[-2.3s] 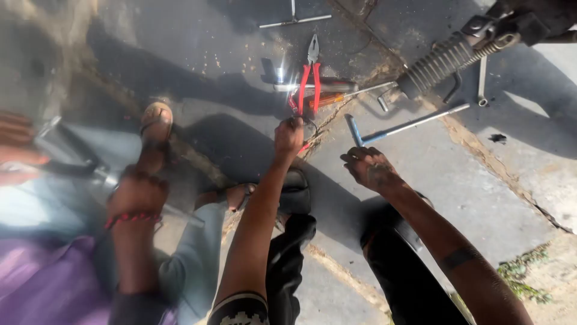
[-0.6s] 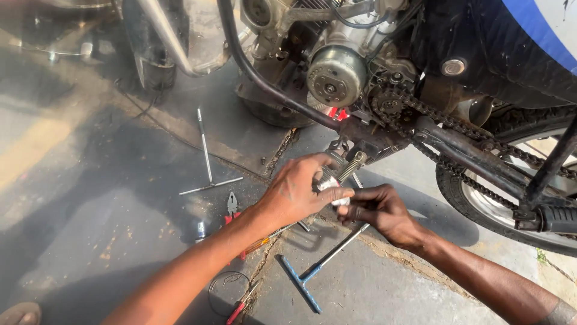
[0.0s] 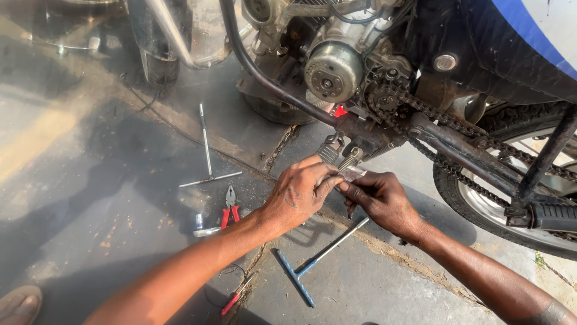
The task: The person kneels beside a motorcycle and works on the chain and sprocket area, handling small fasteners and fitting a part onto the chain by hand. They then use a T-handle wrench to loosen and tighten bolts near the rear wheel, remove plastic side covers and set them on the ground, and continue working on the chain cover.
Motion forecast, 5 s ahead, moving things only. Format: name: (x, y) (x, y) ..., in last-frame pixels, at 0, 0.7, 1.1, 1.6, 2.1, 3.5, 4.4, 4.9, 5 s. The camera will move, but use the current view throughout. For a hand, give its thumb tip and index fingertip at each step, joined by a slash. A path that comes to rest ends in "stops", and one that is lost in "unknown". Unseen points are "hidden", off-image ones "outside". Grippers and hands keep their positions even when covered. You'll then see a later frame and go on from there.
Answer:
crumpled white and red sealant tube: (353, 172) (355, 164) (363, 139) (376, 140) (380, 156) (415, 178) (398, 191) (408, 211) (409, 211)
left hand: (337, 181)/(336, 175) (352, 172)/(343, 180) (364, 149)/(358, 160) (362, 140)/(374, 139) (364, 170)/(373, 190) (406, 182)/(412, 198) (420, 230)/(407, 225) (390, 213)/(399, 193) (387, 214)/(396, 196)
right hand: (345, 191)/(339, 191) (350, 176)/(347, 187) (360, 154)/(353, 168) (365, 154)/(356, 155) (370, 180)/(368, 184) (387, 216)/(387, 203) (396, 212)/(386, 225) (394, 218)/(385, 209) (396, 220)/(388, 211)

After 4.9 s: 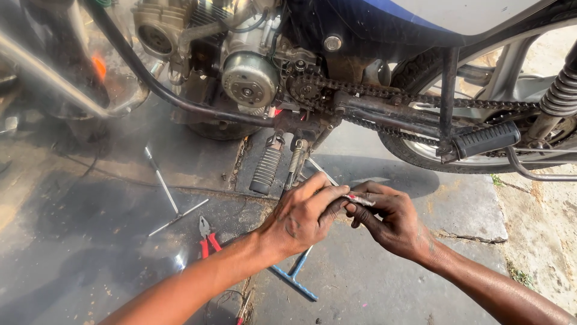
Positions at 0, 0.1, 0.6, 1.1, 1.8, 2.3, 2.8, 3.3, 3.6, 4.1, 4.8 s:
crumpled white and red sealant tube: (358, 200) (358, 200) (343, 211) (339, 231) (338, 233) (341, 256) (336, 242) (337, 258) (344, 246) (343, 261) (330, 233)
left hand: (342, 209)/(345, 187) (339, 210)/(342, 192) (343, 221)/(329, 233) (338, 234)/(323, 245) (333, 236)/(320, 244) (341, 253)/(330, 249) (331, 240)/(325, 229) (337, 253)/(322, 248) (339, 243)/(336, 230) (339, 253)/(328, 248) (333, 222)/(336, 226)
right hand: (349, 209)/(341, 202) (350, 212)/(343, 204) (349, 221)/(355, 234) (341, 237)/(347, 244) (339, 237)/(338, 229) (342, 251)/(353, 251) (339, 243)/(342, 234) (342, 251)/(346, 249) (348, 238)/(349, 230) (352, 249)/(360, 244) (345, 230)/(345, 225)

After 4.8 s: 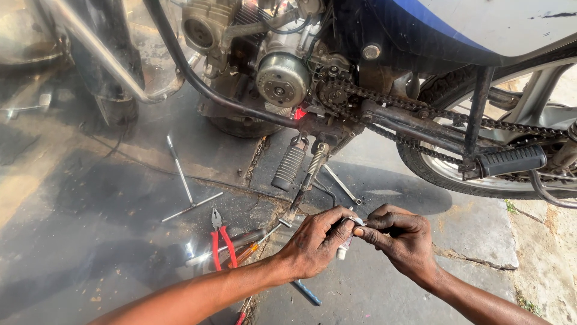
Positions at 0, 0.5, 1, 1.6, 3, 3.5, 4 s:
crumpled white and red sealant tube: (348, 235) (355, 226) (348, 239) (352, 236) (339, 219) (338, 233) (292, 269)
left hand: (353, 223)/(355, 228) (355, 226)/(358, 230) (355, 230)/(351, 238) (360, 233)/(364, 240) (349, 215)/(347, 221) (345, 228)/(342, 234) (295, 263)/(290, 260)
right hand: (362, 234)/(362, 229) (366, 237)/(365, 214) (363, 246)/(357, 218) (364, 252)/(357, 222) (359, 260)/(352, 222) (370, 283)/(374, 255) (367, 272)/(370, 249)

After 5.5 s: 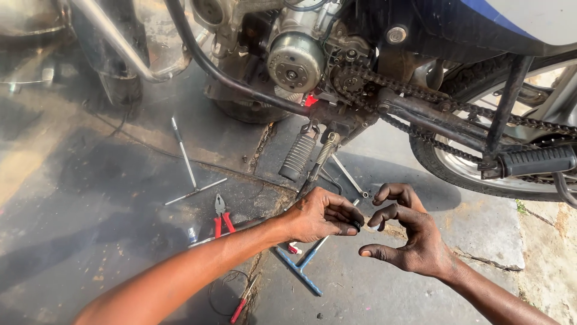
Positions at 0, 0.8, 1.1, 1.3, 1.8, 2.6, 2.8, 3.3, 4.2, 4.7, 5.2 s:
left hand: (354, 234)/(360, 221) (354, 238)/(363, 205) (352, 233)/(359, 215) (353, 233)/(359, 215) (358, 241)/(362, 224) (359, 251)/(369, 196) (355, 252)/(366, 190) (355, 237)/(356, 166) (359, 236)/(348, 160) (369, 244)/(359, 176) (370, 246)/(358, 174)
right hand: (365, 259)/(375, 230) (357, 257)/(365, 225) (363, 252)/(368, 225) (363, 255)/(384, 235) (360, 266)/(368, 229) (352, 271)/(355, 229) (351, 271)/(356, 232) (357, 269)/(360, 225) (363, 252)/(374, 231) (366, 245)/(409, 221) (366, 250)/(408, 224)

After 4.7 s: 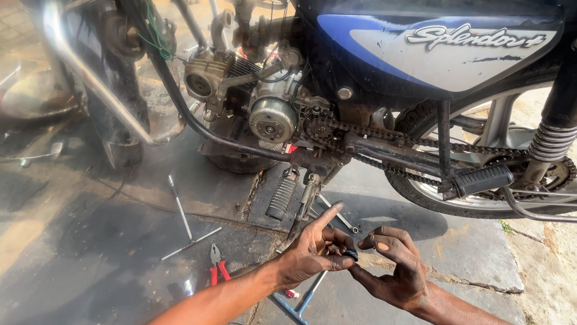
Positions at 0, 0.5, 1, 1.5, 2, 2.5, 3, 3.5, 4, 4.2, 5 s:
left hand: (348, 265)/(337, 206) (349, 268)/(336, 204) (347, 291)/(355, 264) (344, 322)/(355, 303) outside/(350, 310) outside/(356, 306) (395, 296)/(382, 263) (368, 290)/(380, 253) (364, 295)/(376, 242) (363, 296)/(377, 241) (376, 294)/(371, 234)
right hand: (351, 269)/(379, 240) (351, 274)/(378, 243) (387, 228)/(400, 203) outside/(423, 311) outside/(398, 313) outside/(408, 302) (382, 290)/(423, 277) (372, 321)/(388, 283) (363, 316)/(374, 288) (365, 317)/(373, 289) (367, 319)/(384, 288)

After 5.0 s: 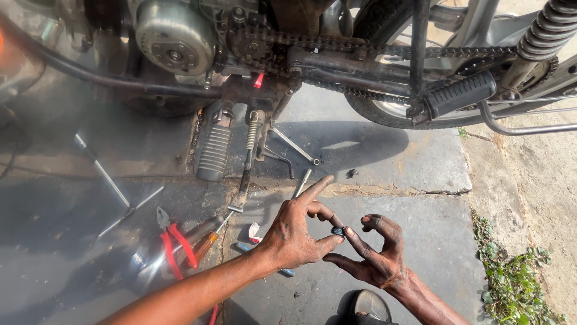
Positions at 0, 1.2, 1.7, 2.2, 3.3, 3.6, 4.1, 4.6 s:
left hand: (336, 241)/(327, 175) (342, 255)/(344, 192) (334, 253)/(351, 189) (332, 252)/(343, 180) (334, 257)/(334, 173) (333, 256)/(333, 174) stops
right hand: (329, 260)/(345, 230) (348, 250)/(367, 211) (352, 268)/(361, 227) (348, 291)/(343, 243) (351, 255)/(352, 249) (359, 273)/(366, 252) (349, 266)/(360, 243) (338, 277)/(343, 253)

